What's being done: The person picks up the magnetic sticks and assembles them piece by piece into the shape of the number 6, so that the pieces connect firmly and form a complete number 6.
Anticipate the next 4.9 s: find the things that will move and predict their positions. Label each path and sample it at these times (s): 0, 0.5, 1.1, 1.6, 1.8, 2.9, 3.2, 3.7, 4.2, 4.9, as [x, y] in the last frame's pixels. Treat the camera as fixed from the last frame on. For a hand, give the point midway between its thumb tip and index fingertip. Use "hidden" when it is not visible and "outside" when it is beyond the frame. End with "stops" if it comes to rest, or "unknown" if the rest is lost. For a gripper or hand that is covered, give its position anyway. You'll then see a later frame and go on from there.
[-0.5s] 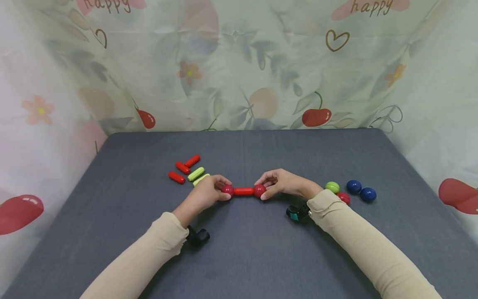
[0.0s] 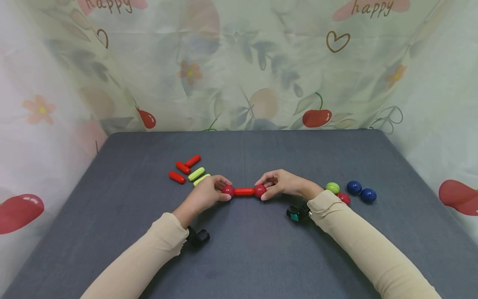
red magnetic stick: [177, 178] [177, 178] [177, 178] [177, 178] [178, 178] [178, 176] [178, 174] [196, 181] [212, 197] [222, 210]
left hand: [232, 190] [231, 189] [194, 164] [176, 169] [178, 173] [180, 170] [181, 168] [200, 174] [215, 190] [224, 203]

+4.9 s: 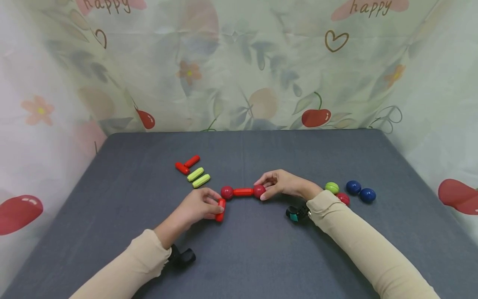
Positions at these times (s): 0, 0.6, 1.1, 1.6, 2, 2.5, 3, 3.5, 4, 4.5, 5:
right hand: [257, 190] [258, 190] [257, 190] [257, 190] [257, 190] [257, 190] [257, 190] [258, 186] [280, 173] [321, 178] [337, 193]

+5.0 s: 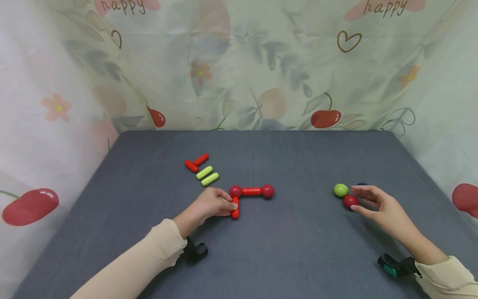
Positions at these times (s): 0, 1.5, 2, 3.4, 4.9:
red magnetic dumbbell of two balls and a stick: [252, 192] [254, 190] [260, 181] [261, 177] [261, 177]
red magnetic stick: [235, 208] [238, 205] [244, 195] [246, 192] [246, 190]
red magnetic ball: [351, 202] [351, 206] [351, 207] [316, 204] [249, 206]
left hand: [236, 202] [238, 200] [244, 191] stops
right hand: [347, 195] [342, 202] [342, 202] [310, 200] [246, 203]

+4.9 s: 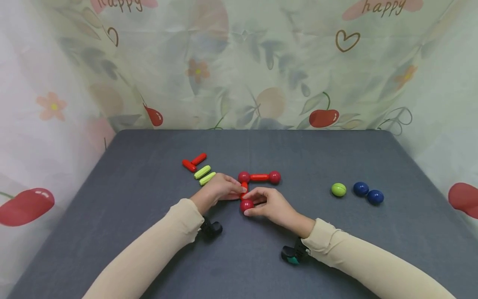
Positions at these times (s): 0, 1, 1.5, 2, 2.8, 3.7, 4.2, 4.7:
left hand: [244, 187] [244, 186] [244, 186] [244, 185] [240, 185] [210, 173] [213, 178] [218, 178]

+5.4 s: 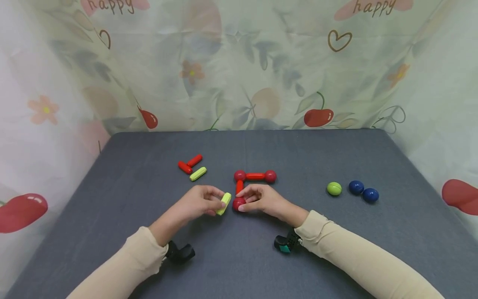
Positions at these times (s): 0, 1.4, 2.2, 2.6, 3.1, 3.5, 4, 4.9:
lime green magnetic stick: [223, 203] [239, 228] [239, 221] stops
left hand: [227, 199] [241, 223] [241, 217] stops
right hand: [239, 200] [238, 198] [238, 198] [238, 198] [238, 198] [238, 198] [238, 198] [279, 192]

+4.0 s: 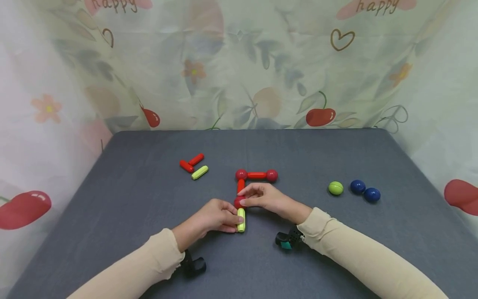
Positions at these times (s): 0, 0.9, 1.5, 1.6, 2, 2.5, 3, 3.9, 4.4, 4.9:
lime green magnetic ball: [335, 188] [335, 188] [335, 188] [335, 188] [335, 188] [333, 189] [331, 191] [331, 192] [331, 192] [325, 189]
right hand: [240, 197] [281, 191] [318, 178] [321, 177] [327, 176] [324, 184] [323, 187] [323, 189] [323, 189] [317, 187]

